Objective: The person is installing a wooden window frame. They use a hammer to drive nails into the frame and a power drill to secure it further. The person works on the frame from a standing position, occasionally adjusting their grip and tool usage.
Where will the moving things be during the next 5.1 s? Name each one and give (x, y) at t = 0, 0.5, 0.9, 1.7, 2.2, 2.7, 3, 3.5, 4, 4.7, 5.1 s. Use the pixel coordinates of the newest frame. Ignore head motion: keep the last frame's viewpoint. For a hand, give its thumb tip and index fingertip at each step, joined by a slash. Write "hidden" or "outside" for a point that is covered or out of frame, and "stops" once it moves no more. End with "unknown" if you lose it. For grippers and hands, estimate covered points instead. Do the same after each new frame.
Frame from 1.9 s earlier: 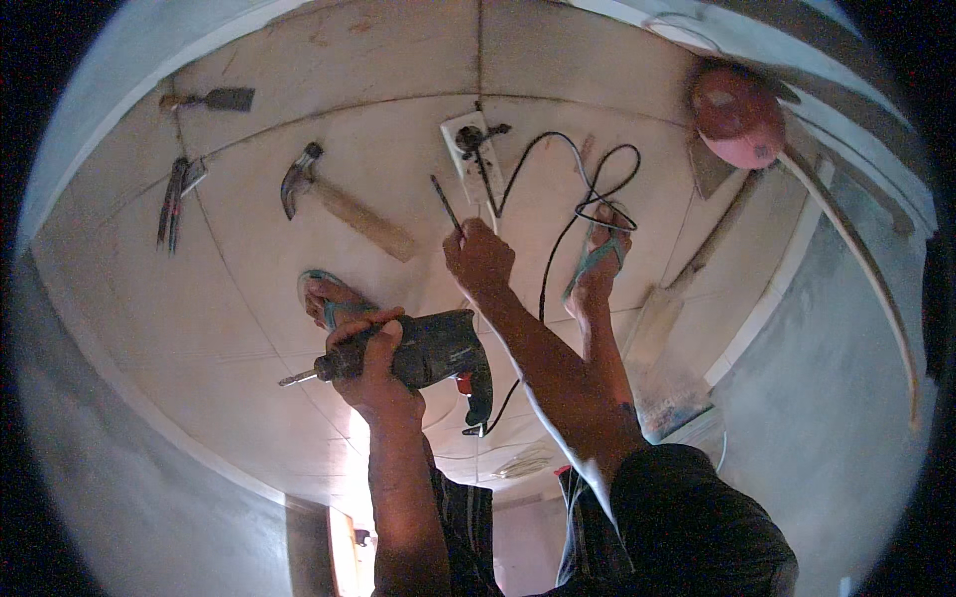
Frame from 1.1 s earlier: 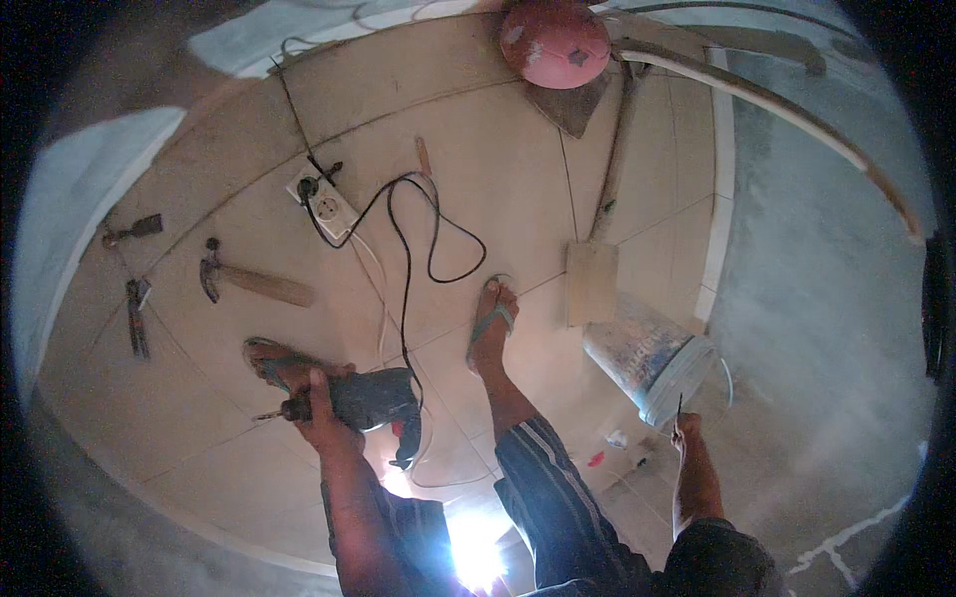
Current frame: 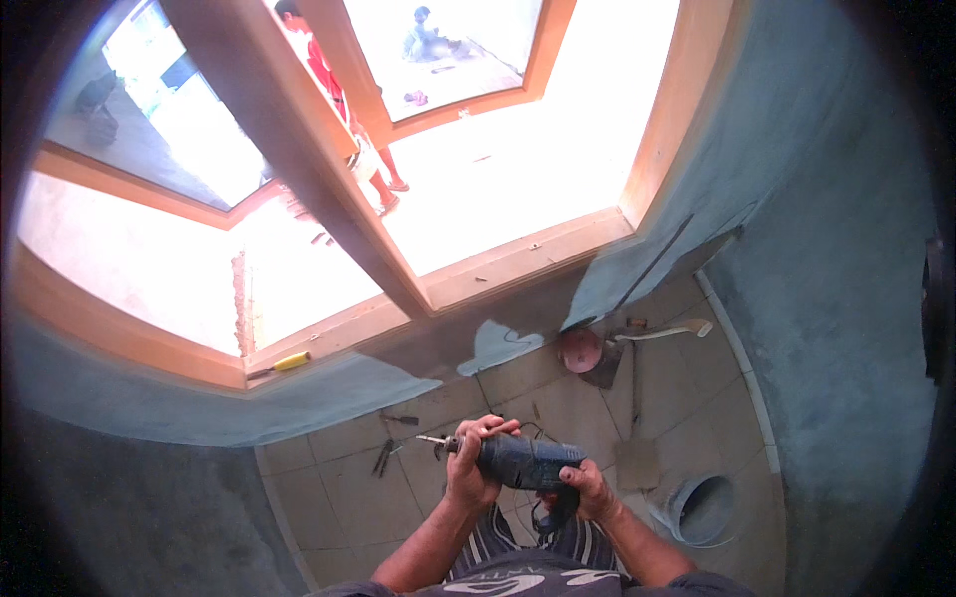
dark corded power drill: (526, 463) (497, 473) (593, 333) (597, 252) (607, 217) (599, 216) (601, 214) (593, 210) (593, 213) (590, 219) (593, 221)
left hand: (473, 431)/(483, 434) (491, 439)/(482, 431) (591, 314)/(581, 305) (553, 214)/(549, 218) (453, 459)/(444, 466) (448, 530)/(438, 526) (465, 487)/(454, 482) (453, 514)/(445, 513) (477, 500)/(463, 498) (467, 514)/(455, 512) (466, 509)/(454, 507)
right hand: (566, 473)/(545, 471) (576, 452)/(518, 445) (640, 338)/(565, 338) (637, 281)/(605, 325) (626, 235)/(604, 256) (610, 231)/(595, 248) (615, 228)/(600, 246) (605, 221)/(587, 244) (611, 225)/(595, 243) (603, 237)/(594, 248) (601, 237)/(597, 254)

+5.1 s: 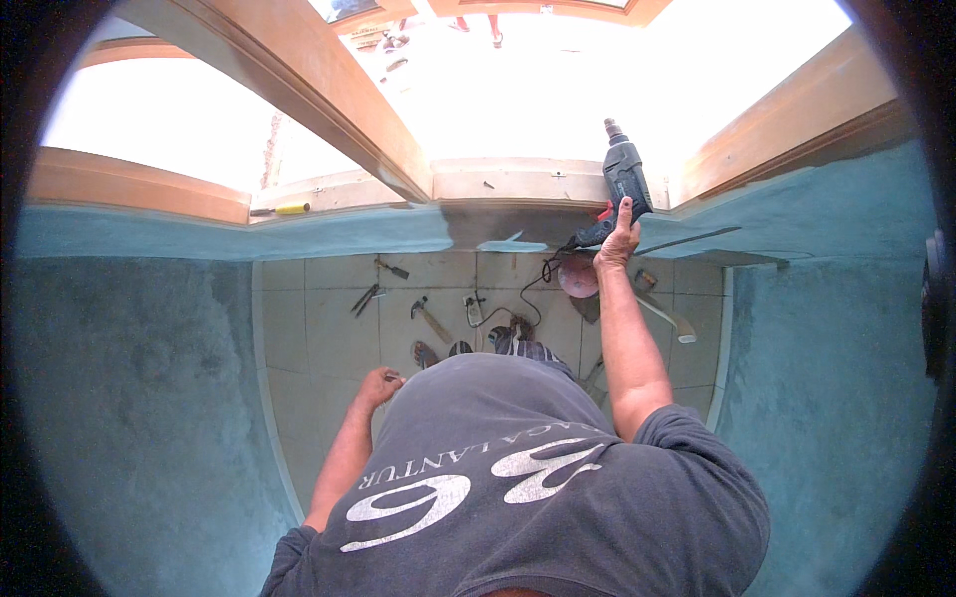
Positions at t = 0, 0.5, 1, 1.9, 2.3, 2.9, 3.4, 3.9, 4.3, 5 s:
thin dark drill bit: (393, 378) (395, 384) (381, 383) (342, 380) (372, 376) (388, 362) (368, 365) (370, 367) stops
left hand: (403, 381)/(396, 374) (407, 389)/(398, 383) (392, 390)/(385, 382) (350, 386)/(347, 379) (381, 385)/(376, 375) (394, 373)/(389, 360) (374, 375)/(370, 364) (376, 378)/(373, 366) (373, 380)/(370, 367) (380, 384)/(377, 374)
right hand: (629, 198)/(619, 209) (643, 200)/(624, 203) (649, 249)/(643, 256) (541, 424)/(549, 427) (564, 423)/(571, 423) (575, 437)/(575, 440) (558, 434)/(562, 438) (556, 433)/(558, 438) (564, 423)/(566, 430) (559, 433)/(565, 440)

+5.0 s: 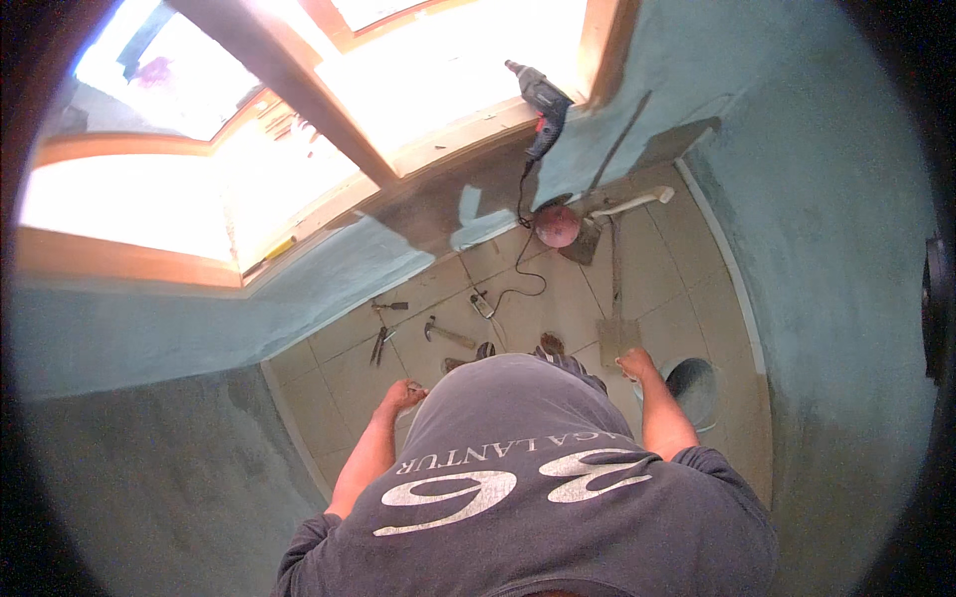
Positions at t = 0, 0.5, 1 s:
left hand: (426, 393)/(419, 388) (385, 357)/(381, 352) (394, 354)/(391, 349)
right hand: (615, 361)/(624, 365) (576, 421)/(573, 428) (487, 492)/(493, 488)

